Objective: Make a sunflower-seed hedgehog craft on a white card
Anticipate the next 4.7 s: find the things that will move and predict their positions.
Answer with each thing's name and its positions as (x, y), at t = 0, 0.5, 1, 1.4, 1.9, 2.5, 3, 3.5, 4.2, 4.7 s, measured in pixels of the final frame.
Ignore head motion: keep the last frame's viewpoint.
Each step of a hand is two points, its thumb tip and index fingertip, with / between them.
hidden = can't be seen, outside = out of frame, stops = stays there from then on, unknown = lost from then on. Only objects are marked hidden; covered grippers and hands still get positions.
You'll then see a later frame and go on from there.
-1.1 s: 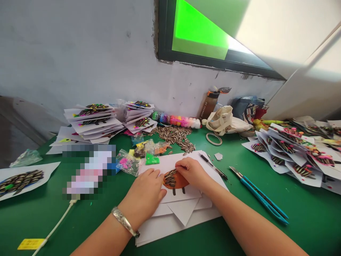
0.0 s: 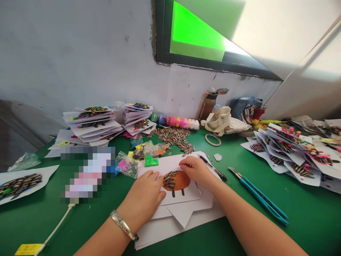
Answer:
striped sunflower seed: hidden (182, 151) (184, 170) (176, 175) (175, 175) (174, 176) (173, 177) (175, 176) hidden hidden
right hand: (184, 166)/(179, 169) (187, 152)/(184, 156) (187, 166)/(183, 166) (182, 175)/(179, 177) (181, 175)/(176, 177) (178, 176)/(179, 184) (179, 178)/(177, 181) (180, 177)/(180, 182) (183, 157)/(179, 159) (182, 159)/(183, 163)

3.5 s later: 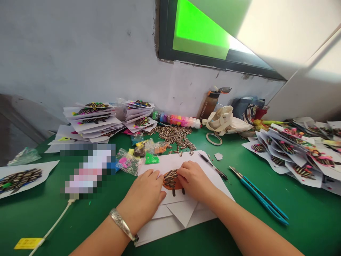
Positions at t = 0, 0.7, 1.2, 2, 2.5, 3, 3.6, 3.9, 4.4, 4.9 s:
striped sunflower seed: hidden hidden hidden hidden (188, 150) (179, 179) (177, 177) stops
right hand: (180, 175)/(180, 181) (184, 155)/(179, 157) (183, 157)/(183, 161) (175, 138)/(171, 139) (190, 150)/(184, 151) (184, 178)/(175, 179) (182, 177)/(176, 179) (183, 180)/(175, 184) (183, 177)/(175, 180) (182, 178)/(177, 181)

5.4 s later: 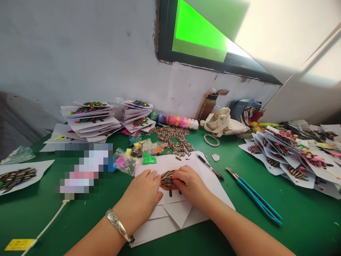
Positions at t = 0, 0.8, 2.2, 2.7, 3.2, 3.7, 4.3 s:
striped sunflower seed: hidden hidden (178, 154) (176, 179) (175, 182) stops
right hand: (176, 179)/(173, 183) (179, 178)/(180, 186) (184, 159)/(178, 158) (179, 182)/(173, 183) (180, 183)/(173, 188) (182, 181)/(174, 186) (177, 182)/(169, 188)

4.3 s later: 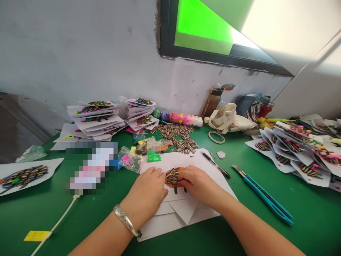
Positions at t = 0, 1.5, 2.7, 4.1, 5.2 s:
striped sunflower seed: hidden (193, 156) (180, 184) (181, 183) hidden
right hand: (182, 179)/(174, 185) (197, 158)/(190, 158) (185, 185)/(174, 188) (184, 182)/(180, 184) (191, 173)/(190, 179)

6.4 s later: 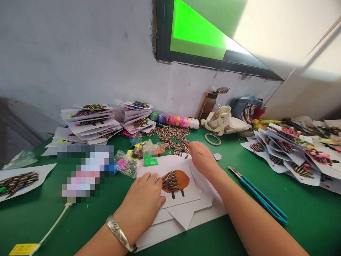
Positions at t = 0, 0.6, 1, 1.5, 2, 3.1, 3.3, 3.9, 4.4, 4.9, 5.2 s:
striped sunflower seed: hidden (189, 150) (189, 165) (178, 170) (176, 171) hidden hidden hidden hidden hidden hidden
striped sunflower seed: hidden hidden hidden hidden hidden hidden (192, 153) (188, 163) (178, 173) stops
left hand: (163, 196)/(163, 184) (163, 195)/(163, 183) (163, 196)/(163, 184) (163, 194)/(164, 183) (163, 195)/(164, 184) (163, 194)/(163, 183) (162, 194)/(163, 183) (163, 195)/(163, 184) (163, 196)/(164, 184) (161, 194)/(164, 184) (158, 191)/(164, 183)
right hand: (193, 152)/(188, 153) (191, 152)/(187, 155) (195, 163)/(188, 162) (184, 171)/(178, 172) (181, 170)/(176, 172) (191, 161)/(186, 163) (195, 155)/(191, 156) (191, 160)/(187, 163) (184, 171)/(180, 177) (186, 172)/(178, 175) (186, 173)/(179, 176)

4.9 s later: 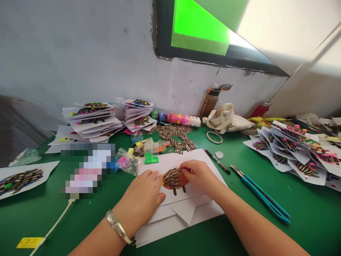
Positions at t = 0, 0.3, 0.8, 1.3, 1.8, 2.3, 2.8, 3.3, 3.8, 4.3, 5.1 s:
striped sunflower seed: hidden hidden hidden hidden hidden hidden hidden (188, 148) (191, 159) (180, 175) (182, 173)
left hand: (162, 192)/(164, 182) (158, 189)/(164, 180) (157, 181)/(159, 184) (159, 189)/(162, 184) stops
right hand: (187, 171)/(179, 173) (187, 171)/(179, 174) (186, 171)/(181, 175) (185, 170)/(182, 175) (183, 171)/(182, 176) (182, 171)/(180, 176) (189, 167)/(187, 173) (192, 150)/(190, 154) (194, 159)/(189, 160) (187, 174)/(179, 176) (185, 174)/(182, 178)

